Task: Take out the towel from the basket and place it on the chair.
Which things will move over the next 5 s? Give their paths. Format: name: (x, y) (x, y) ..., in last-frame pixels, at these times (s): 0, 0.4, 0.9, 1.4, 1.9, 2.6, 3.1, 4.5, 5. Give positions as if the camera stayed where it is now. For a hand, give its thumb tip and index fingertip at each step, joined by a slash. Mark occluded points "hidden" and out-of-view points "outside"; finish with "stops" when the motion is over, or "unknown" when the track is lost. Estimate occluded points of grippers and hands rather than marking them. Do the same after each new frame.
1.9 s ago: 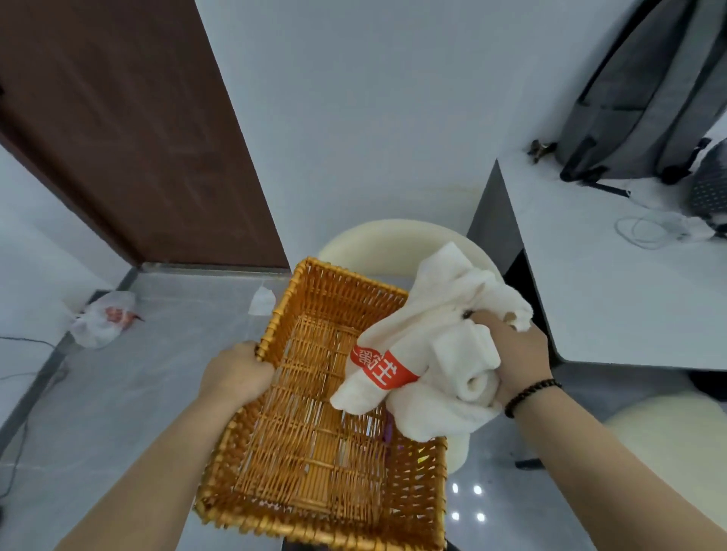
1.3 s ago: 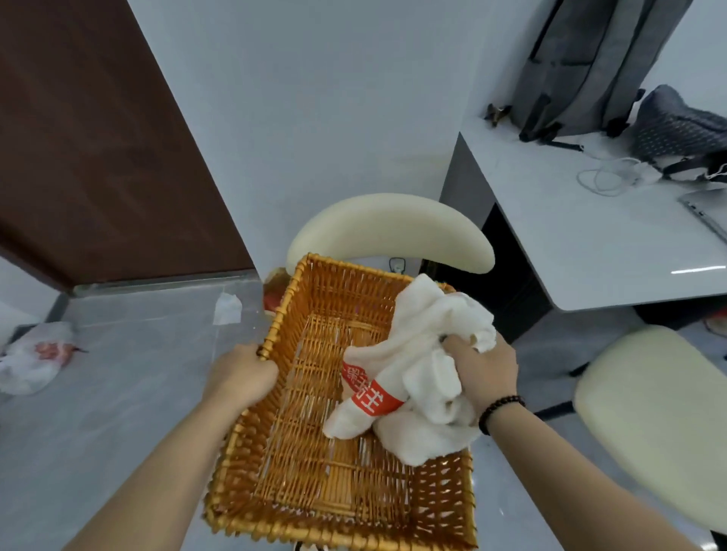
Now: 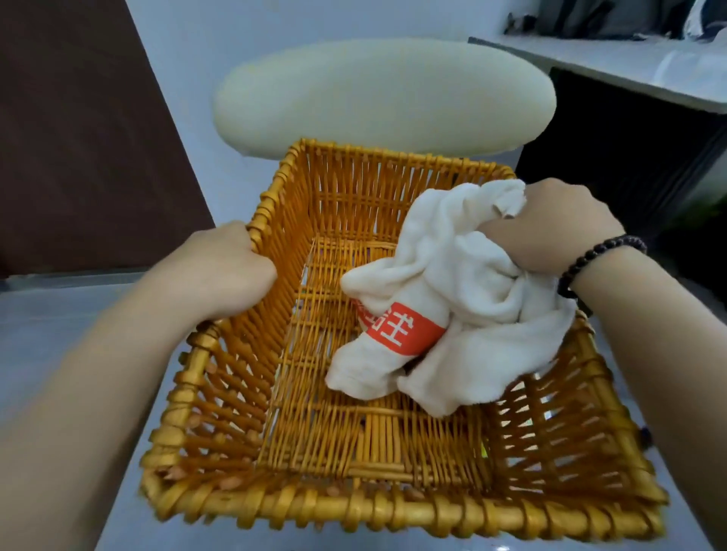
wicker basket: (381, 352) (396, 388) outside outside outside outside outside (373, 528) (373, 528)
white towel with red stripe: (454, 301) (494, 312) (606, 505) outside outside outside outside outside outside
left hand: (259, 274)/(256, 273) (212, 316)/(219, 301) (83, 520)/(98, 458) outside outside outside outside outside outside/(352, 540)
right hand: (486, 225)/(520, 232) (552, 207)/(591, 230) outside outside outside outside outside/(340, 524) outside (412, 524)/(422, 496)

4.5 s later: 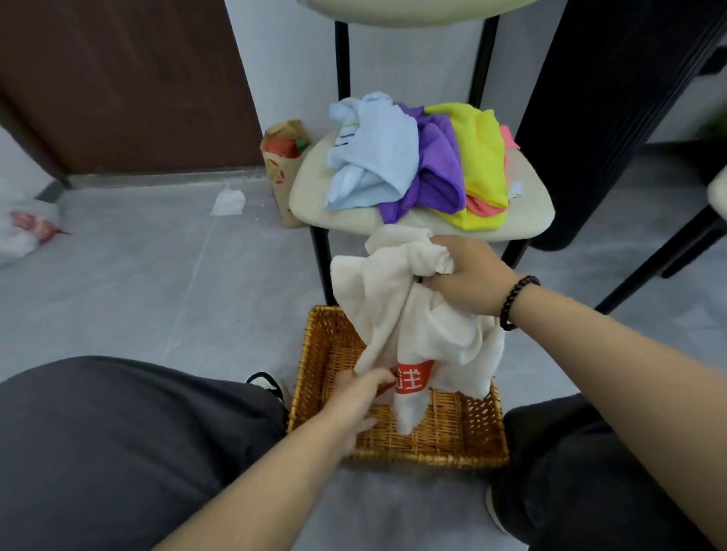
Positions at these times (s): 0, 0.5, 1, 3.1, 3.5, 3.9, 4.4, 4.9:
white towel with red stripe: (415, 318) (417, 235) (444, 51) (444, 94) (433, 87) (439, 90) (438, 96) (430, 94)
pile of colored cloths: (420, 161) (420, 161) (420, 161) (405, 153) (395, 137) (408, 131) (414, 136) (408, 130)
left hand: (398, 372)/(376, 369) (404, 228)/(417, 182) (396, 42)/outside unknown
right hand: (423, 272)/(426, 269) (455, 170)/(462, 154) (535, 5)/(527, 11) (412, 149)/(426, 109) (414, 149)/(433, 101) (442, 171)/(445, 129) (461, 182)/(465, 149) (449, 162)/(460, 120)

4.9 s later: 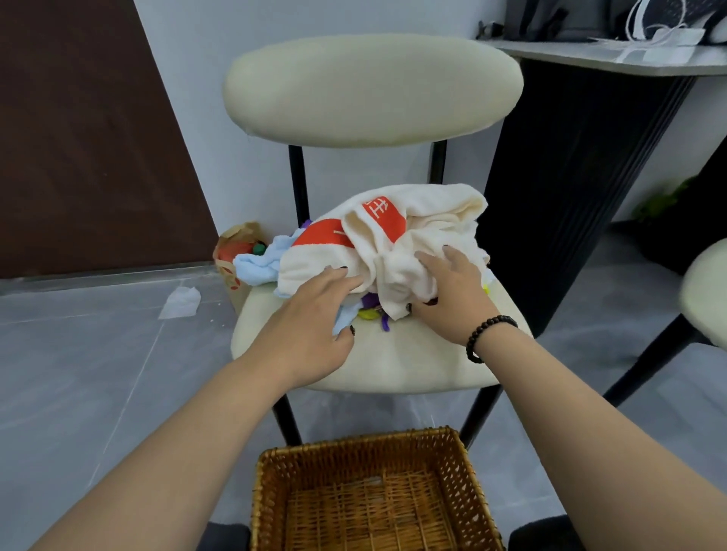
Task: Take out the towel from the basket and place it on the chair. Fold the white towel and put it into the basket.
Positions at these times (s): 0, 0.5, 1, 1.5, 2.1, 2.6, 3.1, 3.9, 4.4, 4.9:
wicker basket: (373, 500) (373, 544) outside (373, 538) stops
white towel with red stripe: (386, 241) (391, 258) (391, 258) (391, 258) (391, 258) (390, 258) (390, 255) (398, 264) (407, 260) (427, 297)
pile of colored cloths: (361, 307) (360, 333) stops
left hand: (349, 323)/(362, 269) (339, 385)/(352, 323) (343, 402)/(355, 344) (309, 380)/(348, 325) (310, 395)/(351, 341) (372, 334)/(372, 288) (360, 292)/(355, 294) (349, 272)/(319, 236) (364, 255)/(359, 245) (404, 379)/(378, 281)
right hand: (415, 300)/(421, 252) (433, 490)/(424, 470) outside (445, 370)/(447, 376) (452, 389)/(452, 397) (416, 303)/(424, 254) (436, 290)/(434, 283) (392, 332)/(413, 276) (413, 296)/(445, 236) (481, 296)/(509, 323)

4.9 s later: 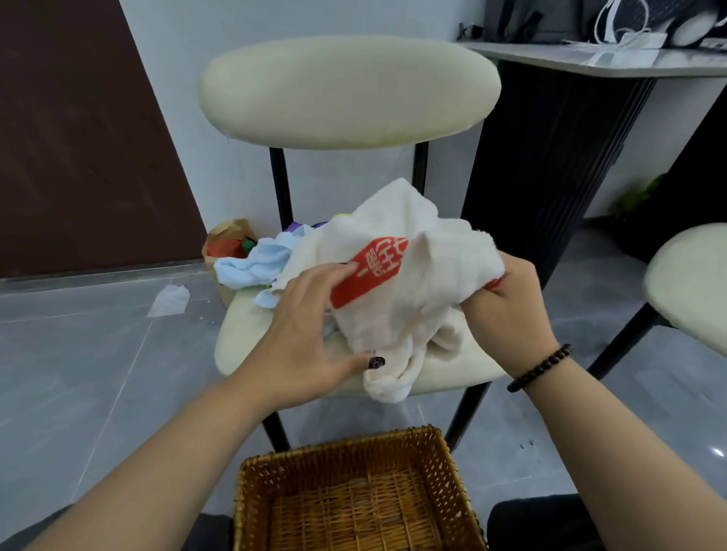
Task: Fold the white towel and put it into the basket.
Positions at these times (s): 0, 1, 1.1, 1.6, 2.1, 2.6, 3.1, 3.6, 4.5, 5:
white towel with red stripe: (403, 278) (408, 319) (419, 302) (416, 316) (429, 329) (413, 362) (479, 317) (410, 340) (471, 302) (414, 424)
left hand: (384, 354)/(360, 266) (383, 316)/(373, 286) (393, 326)/(386, 301) (383, 293)/(390, 290) (371, 260)/(384, 276) (419, 328)/(415, 324) (316, 282)/(324, 261) (375, 292)/(379, 294) (310, 260)/(324, 262) (292, 276)/(310, 278)
right hand: (453, 278)/(475, 298) (441, 342)/(410, 314) (439, 289)/(416, 277) (444, 293)/(501, 210) (508, 289)/(503, 277) (450, 307)/(436, 320) (641, 251)/(617, 264) (420, 300)/(424, 313) (629, 231)/(568, 245) (527, 290)/(512, 309)

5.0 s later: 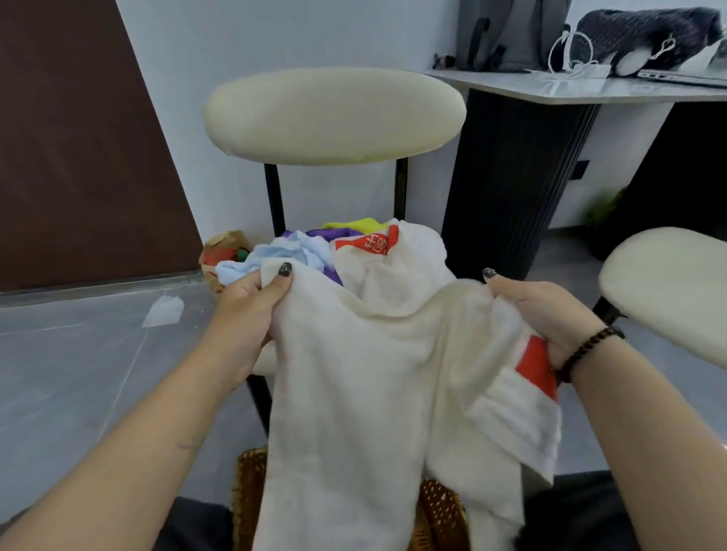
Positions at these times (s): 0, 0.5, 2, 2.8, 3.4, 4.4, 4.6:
white towel with red stripe: (392, 386) (398, 369) (400, 393) (388, 382) (347, 433) (346, 425) (350, 439)
left hand: (289, 267)/(304, 269) (330, 301)/(329, 275) (387, 359)/(397, 347) (372, 341)/(357, 337) (389, 367)/(368, 328) (352, 343)/(365, 320) (354, 334)/(358, 311)
right hand: (480, 274)/(471, 293) (439, 274)/(423, 279) (447, 298)/(440, 303) (450, 331)/(458, 339) (372, 339)/(365, 338) (374, 334)/(366, 331) (371, 328)/(364, 315)

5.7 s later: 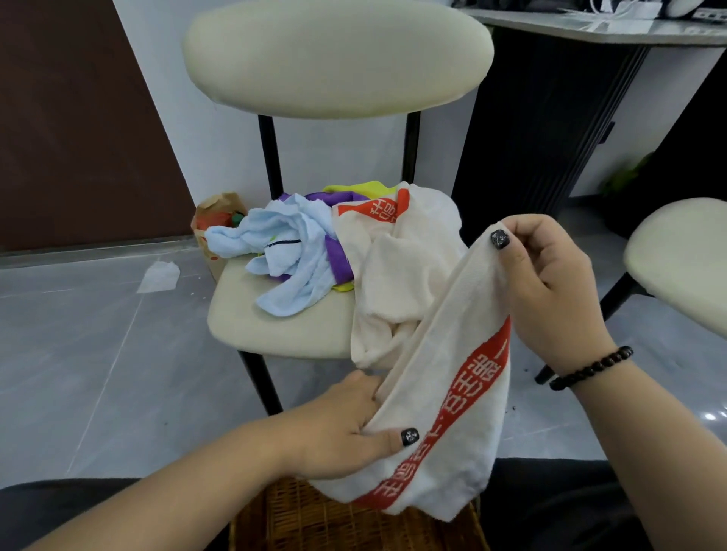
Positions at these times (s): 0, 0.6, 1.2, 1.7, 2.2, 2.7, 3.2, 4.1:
white towel with red stripe: (443, 398) (465, 356) (436, 384) (376, 386) (323, 357) (333, 345) (343, 349) (357, 295)
left hand: (419, 434)/(423, 405) (393, 441)/(386, 439) (329, 367)/(328, 366) (273, 344)/(272, 340) (233, 270)/(231, 287) (238, 283)/(225, 292) (216, 289)/(211, 290) (326, 208)/(319, 181)
right hand: (497, 232)/(489, 233) (523, 232)/(513, 234) (584, 234)/(574, 238) (516, 277)/(500, 268) (437, 285)/(434, 287) (446, 260)/(445, 260) (492, 259)/(492, 265) (357, 219)/(338, 198)

